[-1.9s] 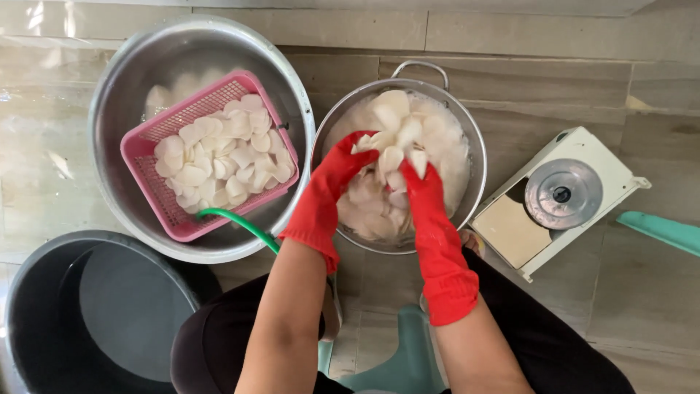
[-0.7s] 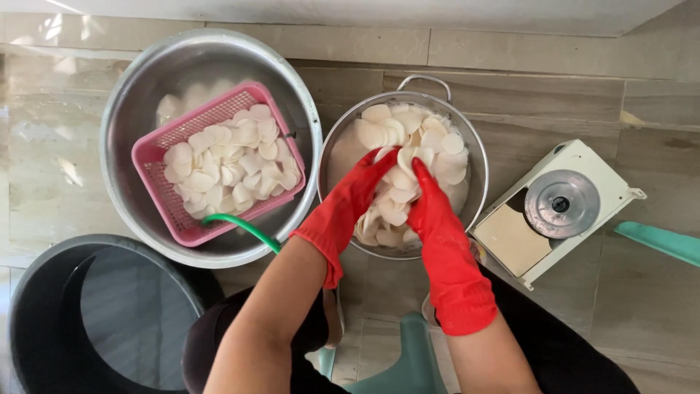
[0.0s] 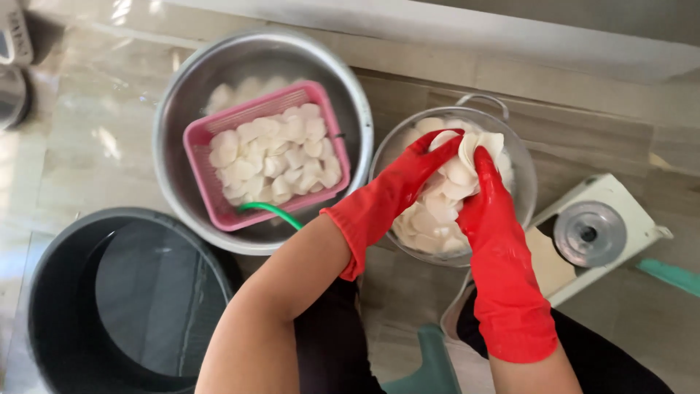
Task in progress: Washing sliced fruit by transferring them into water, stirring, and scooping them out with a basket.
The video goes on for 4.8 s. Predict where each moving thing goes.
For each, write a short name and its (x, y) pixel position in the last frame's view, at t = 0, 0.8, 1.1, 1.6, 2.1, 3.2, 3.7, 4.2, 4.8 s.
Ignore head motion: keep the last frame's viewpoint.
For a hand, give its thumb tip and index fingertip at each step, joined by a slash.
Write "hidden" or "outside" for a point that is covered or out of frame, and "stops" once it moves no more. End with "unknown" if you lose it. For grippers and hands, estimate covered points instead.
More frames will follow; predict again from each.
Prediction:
pile of thin white fruit slices: (429, 224) (429, 224) (438, 183) (436, 180) (451, 183) (450, 173) (453, 176) (454, 169) (451, 177)
left hand: (466, 134)/(455, 127) (271, 134)/(267, 122) (407, 187)/(409, 161) (397, 192)/(408, 168) (435, 188)/(447, 153) (442, 163)/(425, 147) (451, 160)/(450, 143) (471, 160)/(473, 111) (440, 154)/(443, 145)
right hand: (474, 131)/(461, 165) (401, 143)/(422, 122) (442, 194)/(461, 169) (449, 192)/(463, 192) (465, 181)/(484, 162) (466, 182)/(488, 177) (477, 174)/(483, 165) (436, 189)/(461, 179) (475, 175)/(479, 162)

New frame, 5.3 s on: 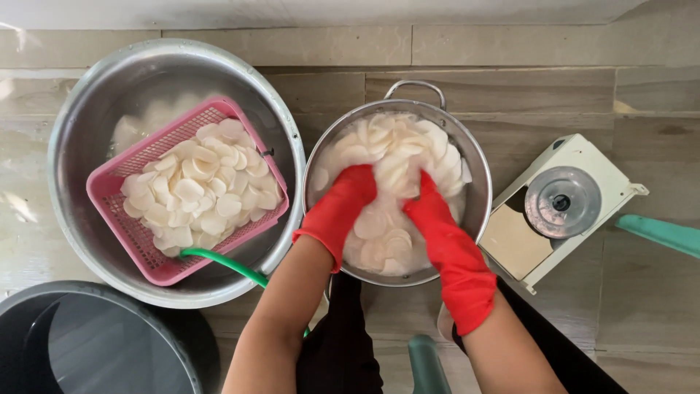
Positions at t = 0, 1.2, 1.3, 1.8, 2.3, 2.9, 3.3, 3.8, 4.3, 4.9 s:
left hand: (371, 184)/(372, 178) (394, 168)/(392, 156) (388, 168)/(382, 149) (377, 166)/(362, 159) (383, 156)/(398, 128) (371, 180)/(373, 160) (392, 194)/(369, 168) (381, 181)/(364, 166) (367, 168)/(358, 161) (358, 157)/(349, 141)
right hand: (404, 194)/(421, 168) (407, 177)/(419, 162) (403, 178)/(418, 161) (395, 185)/(413, 163) (427, 177)/(439, 149) (400, 188)/(419, 168) (393, 187)/(415, 172) (398, 178)/(413, 175) (389, 176)/(406, 189) (414, 159)/(407, 130)

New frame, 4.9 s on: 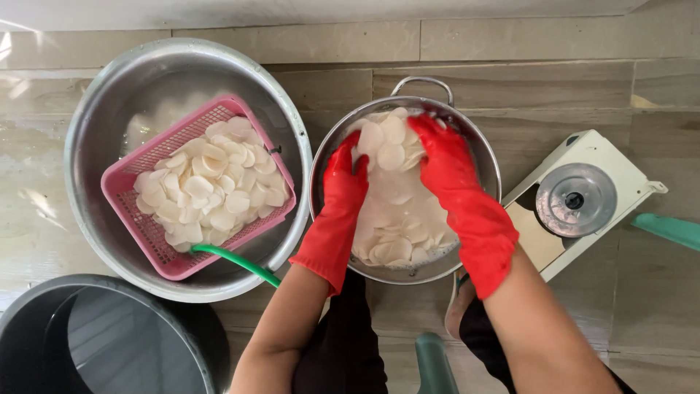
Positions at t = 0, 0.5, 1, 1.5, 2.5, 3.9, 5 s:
left hand: (366, 156)/(357, 139) (367, 153)/(361, 143) (383, 157)/(365, 143) (387, 165)/(368, 137) (380, 171)/(365, 154) (377, 177)/(372, 155) (383, 168)/(378, 142)
right hand: (424, 158)/(416, 128) (407, 178)/(422, 163) (403, 188)/(418, 159) (423, 180)/(441, 154) (416, 180)/(439, 156) (421, 180)/(427, 165) (429, 185)/(440, 169)

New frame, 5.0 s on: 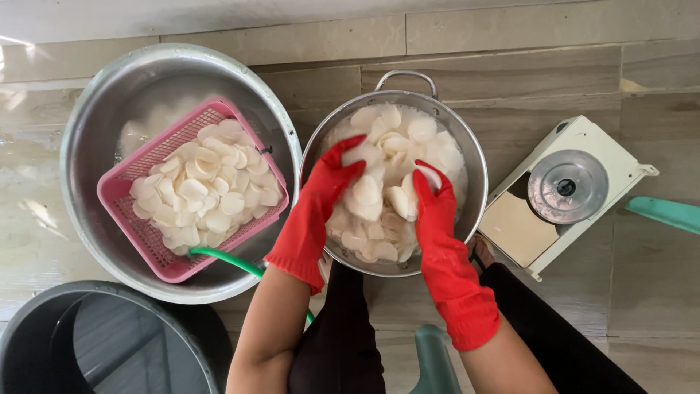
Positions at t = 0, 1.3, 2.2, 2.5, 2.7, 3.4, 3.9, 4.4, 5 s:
pile of thin white fruit slices: (388, 181) (392, 174) (395, 176) (391, 177) (389, 177) (395, 178) (392, 177) (400, 190) (388, 179)
left hand: (369, 164)/(364, 138) (385, 177)/(370, 152) (380, 172)/(368, 153) (364, 166)/(353, 149) (367, 161)/(361, 146) (383, 167)/(373, 156) (369, 168)/(365, 152) (392, 176)/(401, 148) (370, 167)/(355, 165)
right hand: (416, 178)/(427, 162) (406, 188)/(428, 168) (400, 186)/(421, 172) (404, 177)/(417, 168) (407, 173)/(414, 163) (413, 163)/(423, 157) (408, 179)/(419, 164) (419, 146)/(431, 136) (403, 173)/(421, 163)

